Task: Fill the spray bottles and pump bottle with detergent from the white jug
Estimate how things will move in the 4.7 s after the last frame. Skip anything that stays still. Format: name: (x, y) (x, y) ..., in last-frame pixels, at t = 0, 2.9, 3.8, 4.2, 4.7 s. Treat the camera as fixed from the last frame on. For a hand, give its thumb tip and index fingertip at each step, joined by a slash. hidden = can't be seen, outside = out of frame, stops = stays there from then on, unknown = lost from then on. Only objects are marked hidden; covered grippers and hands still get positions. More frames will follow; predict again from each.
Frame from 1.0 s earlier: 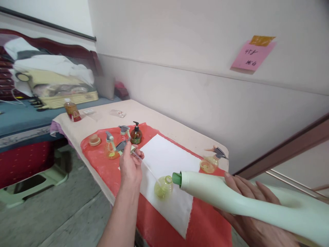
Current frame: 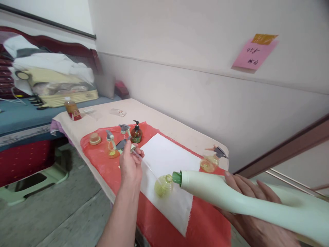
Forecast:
white detergent jug: (257, 204) hidden (180, 146) stops
yellow spray bottle: (163, 187) (163, 187) (170, 186) (184, 182) (208, 198)
grey and green spray head: (125, 145) (128, 146) (154, 147) (170, 155) (176, 157)
left hand: (131, 140)/(135, 144) (134, 140)/(139, 144) (162, 148)/(164, 152) (177, 157)/(179, 159) (183, 159)/(185, 164)

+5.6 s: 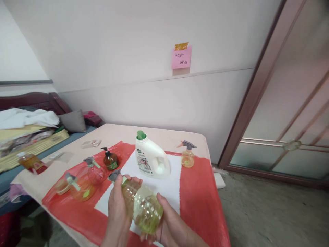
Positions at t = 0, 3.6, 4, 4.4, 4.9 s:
yellow spray bottle: (143, 206) hidden (200, 164) stops
grey and green spray head: (116, 177) hidden (205, 151) stops
yellow spray bottle: (83, 190) (75, 192) (116, 208) (151, 212) (153, 203)
grey and green spray head: (71, 180) (70, 181) (111, 170) (140, 168) (136, 184)
left hand: (122, 174)/(127, 177) (80, 179)/(69, 186) (100, 175)/(103, 179) (117, 175)/(130, 175) (145, 181)/(146, 185)

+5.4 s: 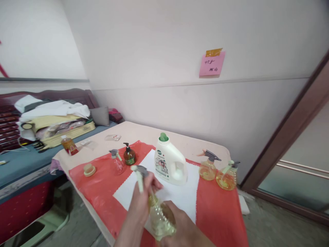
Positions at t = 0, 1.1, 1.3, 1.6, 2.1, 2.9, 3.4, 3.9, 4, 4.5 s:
white detergent jug: (170, 161) (164, 160) (163, 158) (186, 176) (230, 220) (226, 215) (223, 214) (221, 212) (220, 212) (216, 212)
yellow spray bottle: (161, 220) (160, 212) stops
grey and green spray head: (139, 172) (101, 174) (101, 173) (102, 173) stops
left hand: (144, 169)/(145, 177) (111, 166)/(115, 171) (110, 165)/(115, 170) (111, 164)/(116, 170) (114, 164)/(118, 170) stops
right hand: (166, 242)/(159, 209) (163, 163)/(170, 158) (163, 157)/(167, 155) (183, 178)/(196, 155) (218, 222)/(217, 191) (223, 217)/(207, 198) (225, 216)/(207, 196) (223, 212)/(205, 190) stops

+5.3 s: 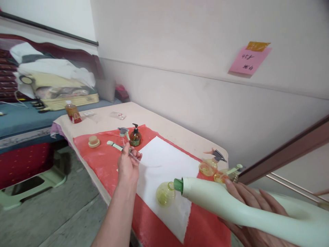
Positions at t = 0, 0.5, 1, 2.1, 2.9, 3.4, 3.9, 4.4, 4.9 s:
right hand: (235, 209)/(225, 188) (238, 210)/(224, 188) (237, 210)/(224, 187) (235, 212)/(222, 190) (239, 208)/(224, 190) (242, 210)/(223, 189) (239, 210)/(223, 190) (241, 214)/(221, 191) unknown

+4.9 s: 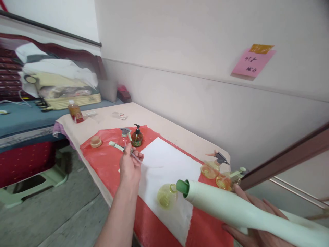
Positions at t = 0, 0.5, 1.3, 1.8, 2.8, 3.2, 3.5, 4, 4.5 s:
yellow spray bottle: (167, 196) (167, 196) (167, 194) (185, 186) (226, 224) (193, 194) (201, 206) (189, 200) (214, 190)
grey and green spray head: (121, 148) (123, 147) (147, 149) (170, 157) (199, 170) (172, 164) (181, 161) (188, 174) (223, 170)
left hand: (132, 143)/(133, 148) (133, 143)/(135, 149) (153, 146)/(153, 152) (176, 157)/(178, 161) (194, 176)/(197, 181) (176, 164)/(175, 167) (181, 166)/(179, 170) (186, 173)/(181, 170) (203, 185)/(194, 172)

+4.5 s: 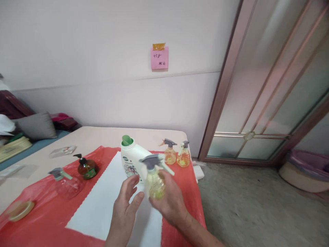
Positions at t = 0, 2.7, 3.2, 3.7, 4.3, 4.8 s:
yellow spray bottle: (155, 185) (171, 168) stops
grey and green spray head: (154, 162) (174, 154) stops
pink spray bottle: (69, 187) (67, 189) (133, 197) (135, 207) (137, 208) (140, 228)
grey and green spray head: (58, 173) (56, 176) (104, 177) (108, 188) (111, 188) (120, 197)
left hand: (140, 189)/(136, 178) (50, 172)/(51, 170) (110, 185)/(117, 179) (114, 182)/(117, 189) (110, 184)/(114, 188) (121, 192)/(125, 202)

